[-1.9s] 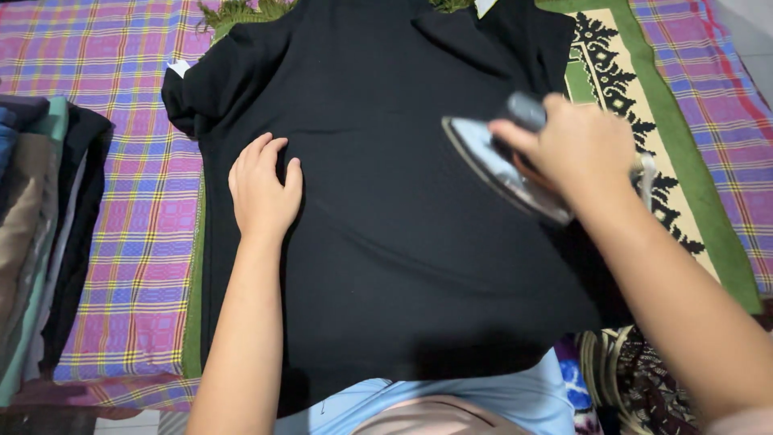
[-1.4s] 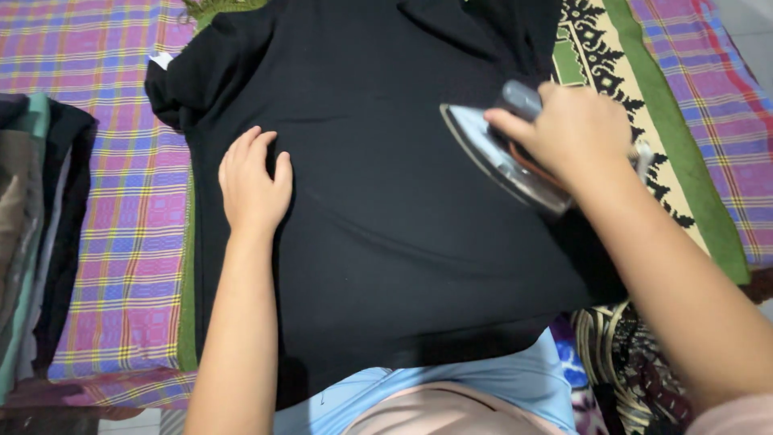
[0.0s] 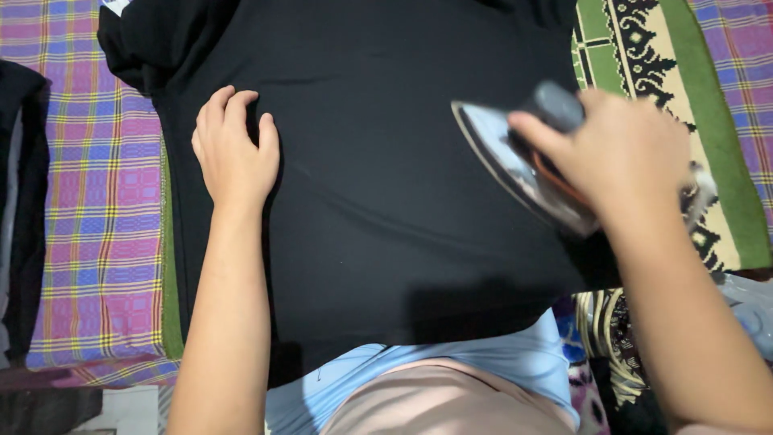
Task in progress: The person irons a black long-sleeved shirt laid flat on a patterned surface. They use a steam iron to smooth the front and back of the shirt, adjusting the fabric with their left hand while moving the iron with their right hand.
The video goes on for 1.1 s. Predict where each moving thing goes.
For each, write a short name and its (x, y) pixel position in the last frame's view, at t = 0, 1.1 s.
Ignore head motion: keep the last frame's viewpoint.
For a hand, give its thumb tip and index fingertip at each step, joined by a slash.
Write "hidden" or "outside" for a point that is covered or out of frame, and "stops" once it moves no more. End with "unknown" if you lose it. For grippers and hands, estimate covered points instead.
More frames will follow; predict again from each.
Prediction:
grey and orange clothes iron: (550, 166) (419, 150)
right hand: (516, 126)/(585, 131) (378, 132)/(437, 103)

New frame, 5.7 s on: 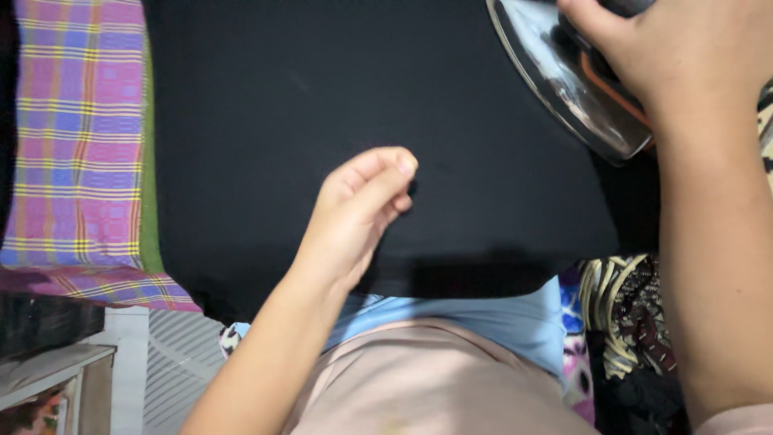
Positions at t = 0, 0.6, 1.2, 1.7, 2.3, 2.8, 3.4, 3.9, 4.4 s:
grey and orange clothes iron: hidden (580, 90) (582, 86) (584, 90) (597, 99) (590, 116) (575, 129) (632, 44) (570, 125)
left hand: (406, 165)/(414, 166) (415, 213)/(439, 205) (405, 222)/(434, 216) (398, 234)/(448, 227) (67, 326)/(86, 331) unknown

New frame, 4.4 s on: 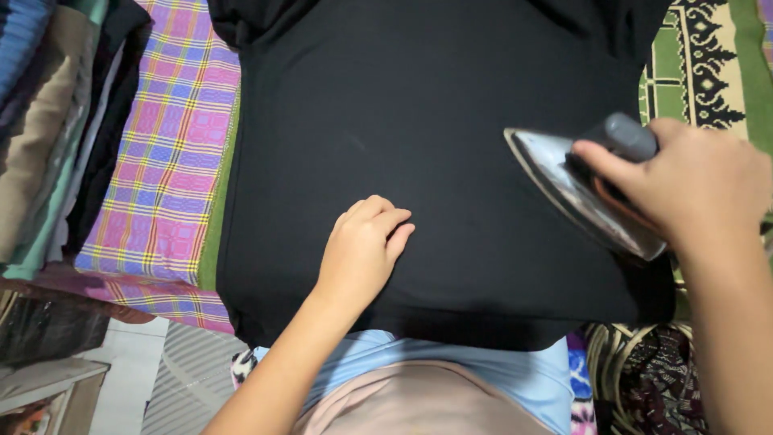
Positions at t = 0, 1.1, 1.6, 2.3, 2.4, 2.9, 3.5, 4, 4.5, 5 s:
grey and orange clothes iron: (601, 187) (534, 159) (515, 183) (502, 174) (498, 196) (498, 135) (542, 182) outside outside outside
left hand: (409, 225)/(406, 217) (420, 259)/(442, 257) (417, 266)/(445, 268) (22, 353)/(25, 355) (61, 375)/(55, 377) (170, 386)/(167, 387) (142, 301)/(138, 296) (415, 224)/(405, 167) (290, 204)/(251, 167) (259, 209)/(238, 183)
right hand: (582, 154)/(651, 155) (510, 126)/(578, 130) (487, 164)/(551, 154) (473, 156)/(534, 146) (470, 181)/(532, 172) (467, 97)/(535, 92) (532, 161)/(599, 156) outside (571, 251)/(616, 204) (651, 244)/(683, 257)

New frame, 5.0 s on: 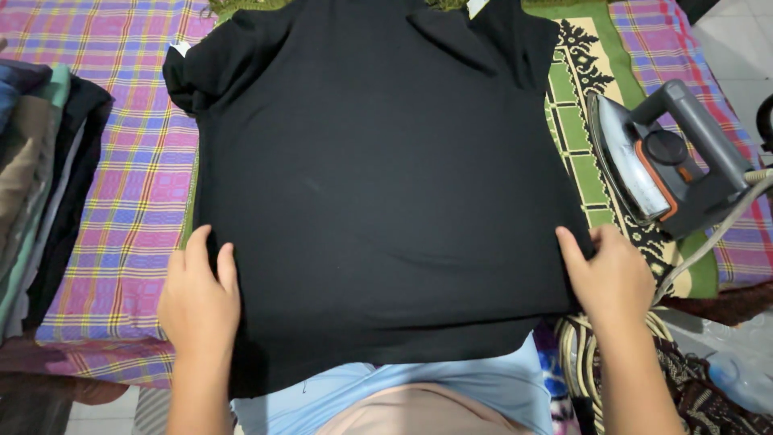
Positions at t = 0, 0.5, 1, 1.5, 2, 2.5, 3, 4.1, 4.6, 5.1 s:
grey and orange clothes iron: (662, 160) (662, 160) (662, 160) (662, 160) (662, 160) (662, 160) (662, 160) (662, 160) (662, 160) (633, 192)
black long-sleeved shirt: (380, 169) (398, 197) (408, 227) (387, 214) (395, 212) (386, 198) (376, 201) stops
left hand: (226, 248)/(205, 228) (188, 303)/(141, 267) (223, 356)/(175, 332) (321, 175)/(306, 140) (252, 113)/(235, 90) (243, 106)/(224, 82) (147, 111)/(132, 124) (258, 116)/(256, 111) (322, 143)/(322, 137) (328, 136)/(325, 141)
right hand: (565, 233)/(594, 240) (672, 278)/(660, 290) (600, 324)/(615, 322) (426, 189)/(425, 149) (524, 95)/(544, 76) (562, 77)/(567, 48) (453, 109)/(460, 78) (474, 105)/(486, 80) unknown

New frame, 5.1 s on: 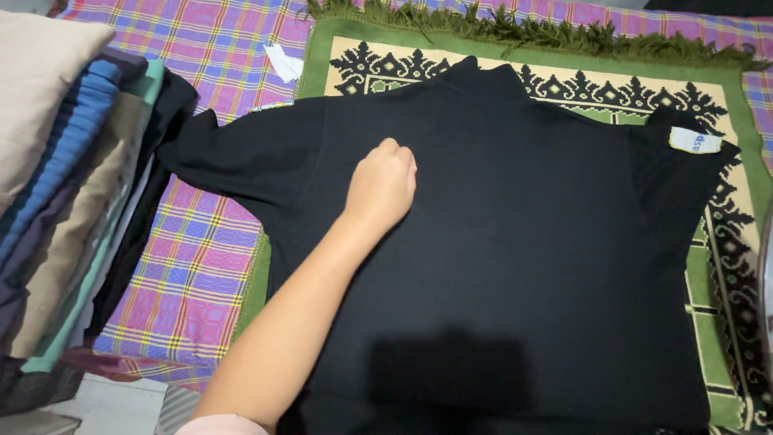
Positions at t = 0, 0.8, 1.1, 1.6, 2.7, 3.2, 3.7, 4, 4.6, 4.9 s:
grey and orange clothes iron: (767, 290) (612, 292) (603, 254) (600, 279) (641, 312) (619, 201) (655, 277) (632, 252) (639, 264) (624, 199)
left hand: (411, 163)/(407, 169) (355, 112)/(352, 113) (351, 109)/(349, 115) (343, 131)/(347, 132) unknown
right hand: (722, 278)/(737, 275) (623, 259)/(669, 260) (607, 200)/(653, 213) (593, 216)/(635, 227) (618, 259)/(663, 272) (612, 134)/(654, 138) (619, 199)/(625, 207) (612, 173)/(616, 187) (608, 193)/(615, 208) (614, 129)/(615, 152)

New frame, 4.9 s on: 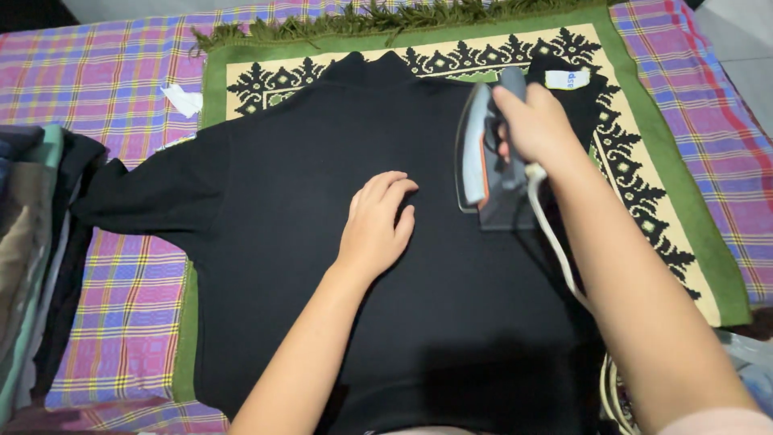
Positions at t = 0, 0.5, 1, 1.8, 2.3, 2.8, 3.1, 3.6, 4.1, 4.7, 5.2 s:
grey and orange clothes iron: (495, 151) (507, 184) (471, 173) (495, 192) (490, 182) (556, 262) (534, 200) (585, 298) (529, 213) (545, 302) (481, 213)
left hand: (409, 209)/(412, 190) (404, 207)/(406, 191) (404, 203)/(405, 188) (404, 203)/(407, 191) (404, 205)/(407, 192) (408, 203)/(411, 193) (405, 202)/(409, 191) (409, 199)/(407, 176) (416, 203)/(412, 163) (418, 198)/(414, 165) (416, 193)/(412, 165)
right hand: (497, 92)/(507, 113) (501, 130)/(519, 145) (460, 121)/(477, 135) (488, 138)/(505, 153) (481, 126)/(498, 139) (554, 211)/(569, 223) (532, 146)/(552, 162) (591, 259)/(595, 263) (530, 169)/(547, 188) (550, 276)/(564, 287) (474, 162)/(492, 180)

